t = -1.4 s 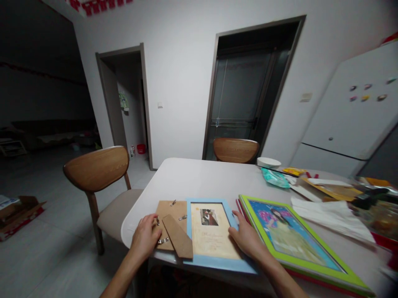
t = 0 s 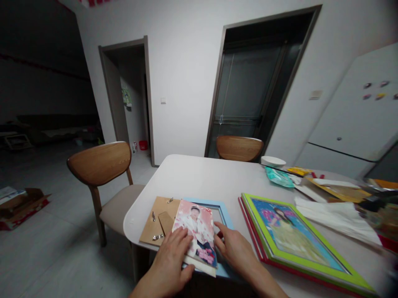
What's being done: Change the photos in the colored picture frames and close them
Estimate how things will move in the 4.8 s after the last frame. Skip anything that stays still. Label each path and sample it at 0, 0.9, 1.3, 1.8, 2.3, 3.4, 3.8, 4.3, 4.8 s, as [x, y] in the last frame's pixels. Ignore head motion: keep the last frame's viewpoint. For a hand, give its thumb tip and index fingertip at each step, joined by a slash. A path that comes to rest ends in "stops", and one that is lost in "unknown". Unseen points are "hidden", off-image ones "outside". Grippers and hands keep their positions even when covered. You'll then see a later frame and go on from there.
light blue picture frame: [213, 233] [213, 233] [213, 233] [213, 233] [213, 233] [213, 233] [208, 228] [207, 225] [204, 226]
brown backing board with stand: [160, 222] [160, 222] [160, 222] [160, 222] [163, 222] [207, 228] [204, 226] stops
pink portrait photo with cream paper insert: [195, 233] [203, 213] [216, 226] [212, 227] [206, 227] hidden hidden hidden hidden
left hand: [188, 269]/[194, 237] [193, 223]/[190, 215] [192, 236]/[185, 220] [205, 275]/[202, 258] [170, 257]/[174, 232] [208, 263]/[205, 244] [208, 274]/[204, 256] [206, 268]/[203, 249] [201, 265]/[200, 248]
right hand: [215, 234]/[212, 223] [217, 215]/[212, 209] [227, 217]/[221, 211] [221, 216]/[219, 215] [199, 226]/[197, 217] [228, 250]/[220, 236] [225, 230]/[219, 224] [223, 222]/[219, 223] [212, 242]/[205, 240]

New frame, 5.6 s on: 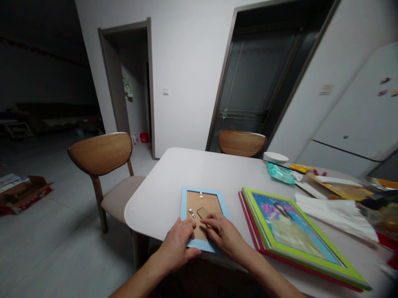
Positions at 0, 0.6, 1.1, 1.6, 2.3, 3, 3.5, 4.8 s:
light blue picture frame: [205, 217] [204, 222] [205, 223] [206, 222] [256, 186] [297, 222] [233, 185] [213, 172]
pink portrait photo with cream paper insert: hidden hidden hidden hidden [268, 187] [301, 219] [234, 184] [214, 171]
green picture frame: [291, 228] [291, 228] [291, 228] [291, 228] [291, 228] [291, 228] [227, 204] [219, 189]
red picture frame: [284, 246] [284, 246] [284, 246] [284, 246] [284, 246] [284, 246] [224, 209] [217, 194]
left hand: [198, 254]/[198, 240] [198, 259]/[195, 244] [197, 259]/[196, 243] [199, 262]/[201, 244] [281, 225]/[250, 197] [284, 251]/[264, 215] [210, 204]/[209, 182] [220, 181]/[206, 165]
right hand: [205, 227]/[198, 226] [196, 209]/[193, 208] [200, 196]/[198, 199] [207, 193]/[205, 194] [285, 208]/[280, 197] [340, 235]/[327, 227] [251, 196]/[248, 192] [225, 175]/[225, 163]

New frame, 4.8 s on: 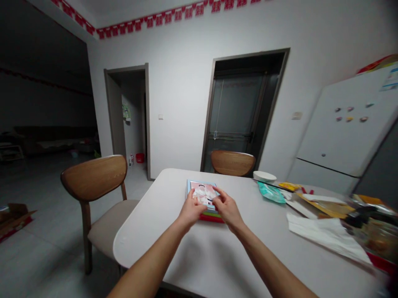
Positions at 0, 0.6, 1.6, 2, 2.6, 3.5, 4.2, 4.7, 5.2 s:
light blue picture frame: [204, 195] [205, 195] [223, 251] [213, 261] [213, 261] [208, 258] [211, 259] [209, 258] [208, 256]
brown backing board with stand: hidden hidden [223, 249] [213, 258] [208, 255] stops
green picture frame: [210, 214] [203, 200] stops
left hand: [210, 206]/[197, 189] [192, 174]/[201, 195] [228, 296]/[237, 275] outside/[230, 297] [191, 264]/[191, 242] [188, 262]/[191, 242] stops
right hand: [214, 199]/[214, 186] [207, 182]/[209, 200] [243, 240]/[230, 230] [234, 258]/[231, 240] [229, 250]/[224, 249] [203, 227]/[202, 227] [226, 246]/[221, 244] [193, 247]/[193, 249] [214, 284]/[210, 284]

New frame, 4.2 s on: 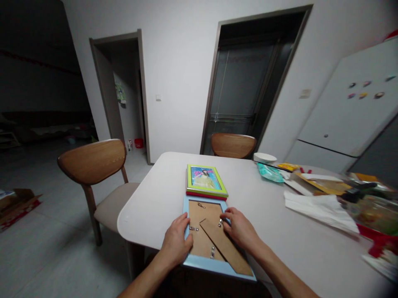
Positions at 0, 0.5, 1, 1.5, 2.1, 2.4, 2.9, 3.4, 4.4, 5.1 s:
light blue picture frame: [210, 232] [209, 230] [208, 229] [211, 230] [214, 233] [218, 234] [225, 230] [223, 238] [217, 233] [217, 233]
brown backing board with stand: [209, 230] [209, 230] [209, 230] [208, 229] [167, 220] [170, 225] [158, 224] stops
pink portrait photo with cream paper insert: hidden hidden hidden hidden [212, 231] [217, 231] [205, 215] [186, 227] [188, 206] [214, 217]
left hand: [188, 234]/[191, 218] [188, 234]/[191, 218] [188, 235]/[191, 218] [192, 232]/[191, 217] [156, 212]/[155, 216] [157, 218]/[155, 206] [205, 231]/[204, 207] [173, 240]/[171, 227] [190, 244]/[199, 212] [205, 232]/[199, 214]
right hand: [224, 220]/[220, 218] [193, 222]/[193, 224] [213, 252]/[209, 252] [216, 234]/[209, 222] [228, 224]/[230, 211] [234, 222]/[230, 215] [234, 210]/[232, 211] [241, 224]/[239, 221] [202, 203]/[211, 183] [227, 209]/[221, 200]

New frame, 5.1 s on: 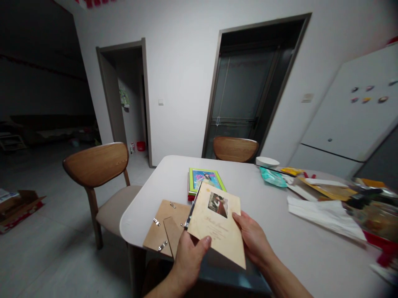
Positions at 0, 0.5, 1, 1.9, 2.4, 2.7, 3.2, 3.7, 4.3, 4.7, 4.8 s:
light blue picture frame: [227, 257] [227, 257] [227, 257] [227, 257] [227, 257] [227, 257] [227, 257] [227, 257] [219, 241] [214, 241] [214, 242]
brown backing board with stand: [167, 228] [167, 228] [167, 228] [167, 228] [167, 228] [171, 228] [191, 228] [219, 235] [221, 239] [215, 238] [214, 239]
pink portrait photo with cream paper insert: [218, 222] [223, 236] [225, 236] [220, 236] [217, 235] [222, 236] [222, 236] hidden hidden hidden hidden
left hand: [208, 236]/[202, 218] [212, 291]/[208, 248] [207, 285]/[210, 259] [198, 286]/[203, 250] [185, 280]/[194, 247] [155, 255]/[159, 229] [189, 258]/[187, 235] [218, 268]/[215, 252] [224, 287]/[219, 270] outside/[205, 254] [203, 288]/[206, 261]
right hand: [231, 213]/[224, 205] [233, 222]/[229, 212] [233, 222]/[232, 214] [229, 227]/[228, 222] [220, 230]/[218, 223] [178, 247]/[179, 231] [216, 252]/[203, 228] [239, 256]/[228, 240] [243, 240]/[242, 229] [235, 242]/[234, 232] [236, 241]/[234, 232]

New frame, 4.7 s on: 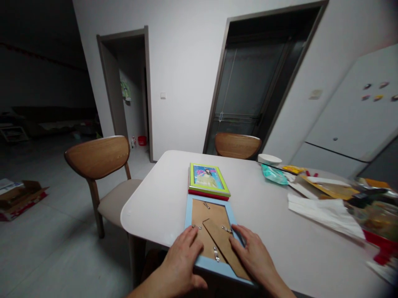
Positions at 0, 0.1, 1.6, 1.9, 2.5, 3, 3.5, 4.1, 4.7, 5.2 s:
light blue picture frame: [213, 234] [212, 235] [217, 235] [214, 239] [218, 228] [212, 236] [211, 232] [212, 234] [207, 232] [209, 230]
left hand: [203, 289]/[203, 247] [200, 279]/[203, 253] [204, 281]/[203, 254] [194, 273]/[192, 240] [202, 267]/[202, 229] [194, 230]/[194, 222] [189, 228]/[190, 223] [190, 232]/[185, 212] [210, 285]/[205, 245] [206, 283]/[202, 259]
right hand: [232, 236]/[231, 227] [233, 236]/[232, 227] [200, 231]/[198, 226] [222, 225]/[221, 216] [239, 233]/[234, 220] [230, 228]/[232, 214] [225, 219]/[219, 214] [226, 215]/[222, 214] [229, 229]/[225, 227] [225, 221]/[221, 220]

